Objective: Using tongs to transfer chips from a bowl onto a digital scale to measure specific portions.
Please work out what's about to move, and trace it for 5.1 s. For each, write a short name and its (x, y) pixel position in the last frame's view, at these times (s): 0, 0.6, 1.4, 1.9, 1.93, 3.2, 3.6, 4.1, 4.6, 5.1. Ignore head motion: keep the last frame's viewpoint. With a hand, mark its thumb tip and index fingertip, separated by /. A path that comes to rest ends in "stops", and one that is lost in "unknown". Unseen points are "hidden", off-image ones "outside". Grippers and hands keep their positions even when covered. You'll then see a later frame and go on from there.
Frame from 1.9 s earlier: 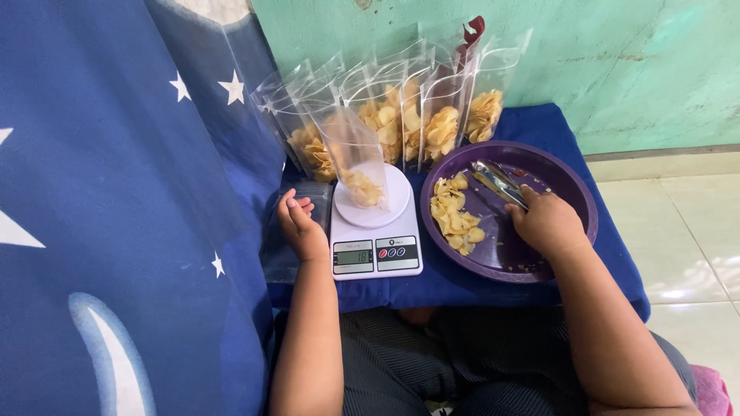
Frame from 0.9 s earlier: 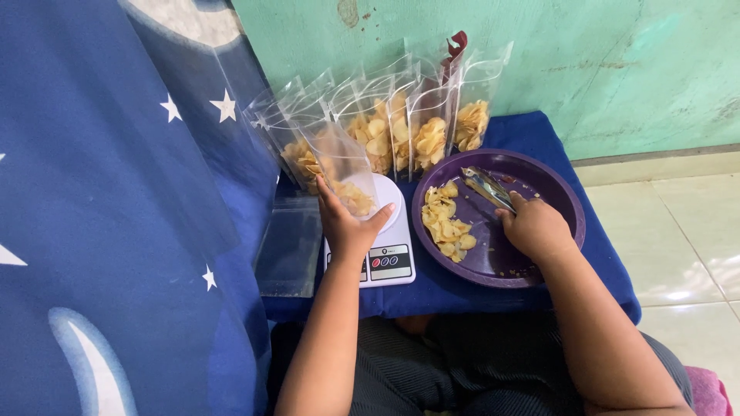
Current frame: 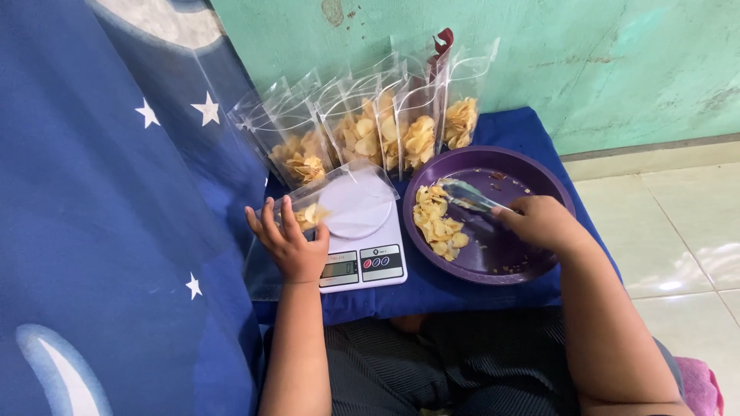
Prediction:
clear plastic pouch with chips: (336, 199) (352, 197) (361, 205) stops
metal tongs: (476, 200) (476, 202) (483, 191) (448, 202) (442, 200) (472, 207) (484, 196) (472, 216) (483, 199) (443, 199)
left hand: (311, 217)/(287, 194) (343, 226)/(302, 197) (353, 240)/(312, 196) (355, 241)/(315, 197) (355, 241)/(314, 197) (352, 237)/(308, 197) (353, 238)/(310, 197) stops
right hand: (499, 215)/(508, 219) (504, 213)/(509, 228) (506, 201)/(506, 219) (459, 223)/(467, 209) (459, 223)/(469, 204) (498, 218)/(502, 229) (503, 208)/(516, 224) (498, 226)/(506, 232) (507, 209)/(513, 228) (463, 222)/(471, 202)

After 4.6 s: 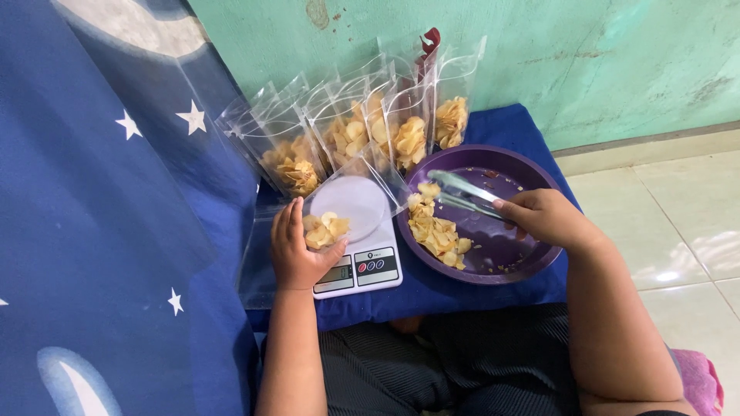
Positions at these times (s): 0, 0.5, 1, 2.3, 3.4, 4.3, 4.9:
metal tongs: (474, 196) (434, 197) (476, 197) (523, 225) (487, 211) (512, 188) (478, 211)
left hand: (346, 238)/(302, 198) (349, 241)/(304, 200) (343, 235)/(292, 198) (337, 232)/(287, 201) (337, 233)/(287, 197) (336, 232)/(287, 201) (339, 234)/(295, 201)
right hand: (498, 205)/(505, 224) (454, 220)/(461, 199) (497, 212)/(502, 207) (562, 238)/(545, 211) (513, 222)/(500, 198) (536, 210)/(543, 195) (507, 219)/(515, 219)

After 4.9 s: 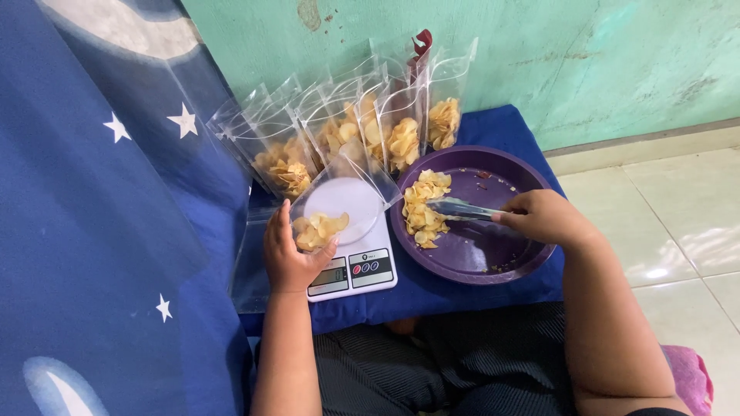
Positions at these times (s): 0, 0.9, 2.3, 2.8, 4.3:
metal tongs: (471, 211) (472, 209) (479, 194) (469, 230) (485, 191)
right hand: (499, 220)/(507, 220) (494, 220)/(503, 219) (507, 211)/(519, 202) (501, 237)/(506, 230) (514, 210)/(524, 200)

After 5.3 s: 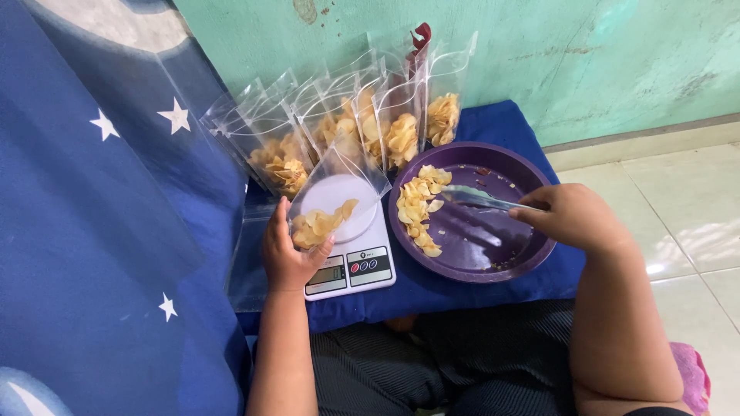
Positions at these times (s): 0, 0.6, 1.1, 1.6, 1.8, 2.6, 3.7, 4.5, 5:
clear plastic pouch with chips: (335, 200) (335, 199) (344, 211) (349, 216) (348, 214) (276, 190) (324, 180) stops
metal tongs: (486, 201) (457, 234) (473, 191) (442, 195) (457, 180) (474, 187) stops
left hand: (331, 234)/(283, 201) (331, 236)/(284, 199) (340, 242)/(295, 200) (345, 246)/(304, 202) (343, 244)/(300, 201) (323, 223)/(255, 197) (264, 220)/(275, 213) (281, 220)/(286, 219) (284, 220)/(288, 220)
right hand: (517, 215)/(529, 208) (485, 238)/(492, 237) (506, 206)/(512, 200) (465, 215)/(468, 190) (479, 204)/(486, 178) (483, 208)/(495, 196) (481, 208)/(490, 199) stops

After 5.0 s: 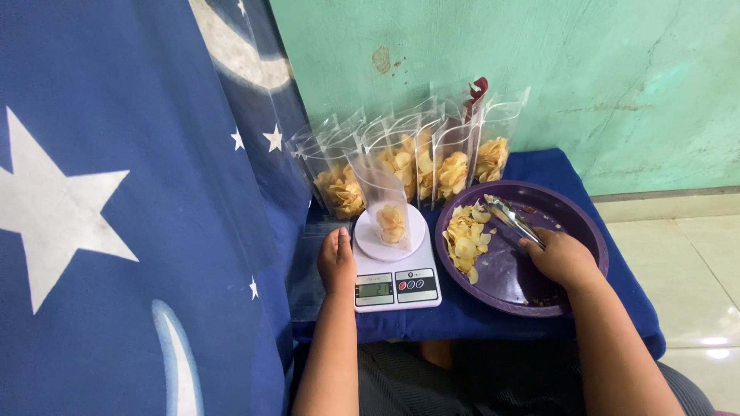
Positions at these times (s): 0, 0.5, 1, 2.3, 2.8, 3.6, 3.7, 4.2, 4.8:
clear plastic pouch with chips: (384, 202) (384, 202) (384, 202) (384, 202) (384, 202) (359, 210) (360, 212) (377, 217) (381, 213)
metal tongs: (515, 222) (513, 214) (508, 218) (507, 219) (507, 218) (517, 211) (519, 217) (493, 239) (523, 242)
left hand: (343, 230)/(345, 231) (343, 227)/(344, 229) (344, 225)/(344, 227) (343, 226)/(343, 228) (395, 237)/(342, 206) (347, 239)/(314, 211) (344, 239)/(314, 212) (358, 238)/(330, 209) (368, 238)/(335, 210)
right hand: (526, 244)/(535, 236) (525, 235)/(534, 226) (521, 240)/(531, 231) (520, 241)/(529, 231) (520, 240)/(529, 230) (530, 236)/(540, 226) (539, 239)/(548, 233) (518, 254)/(522, 262) (550, 258)/(562, 271)

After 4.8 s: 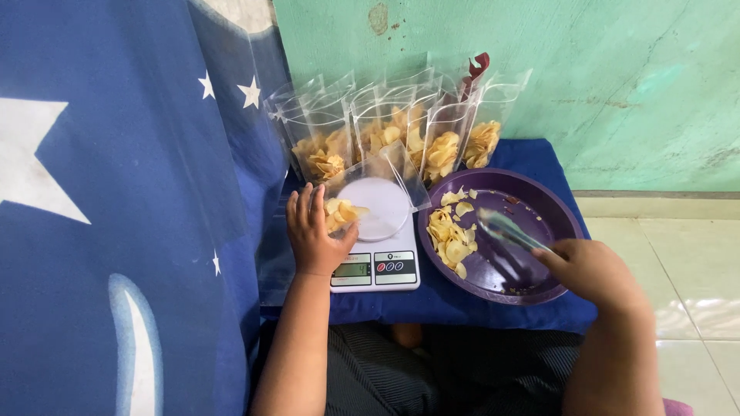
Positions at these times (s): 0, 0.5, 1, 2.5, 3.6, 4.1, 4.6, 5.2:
clear plastic pouch with chips: (370, 193) (373, 194) (374, 194) (379, 200) (386, 209) (374, 199) stops
metal tongs: (515, 235) (484, 238) (492, 220) (492, 213) (467, 201) (497, 205) (499, 208) (508, 209)
left hand: (354, 219)/(321, 186) (356, 222)/(326, 186) (357, 224)/(328, 187) (359, 226)/(333, 188) (372, 236)/(346, 189) (364, 231)/(334, 190) stops
right hand: (542, 253)/(551, 267) (505, 257)/(515, 259) (524, 246)/(523, 237) (519, 233)/(520, 235) (496, 229)/(497, 199) (515, 230)/(528, 214) (516, 233)/(528, 215) (530, 224)/(540, 223)

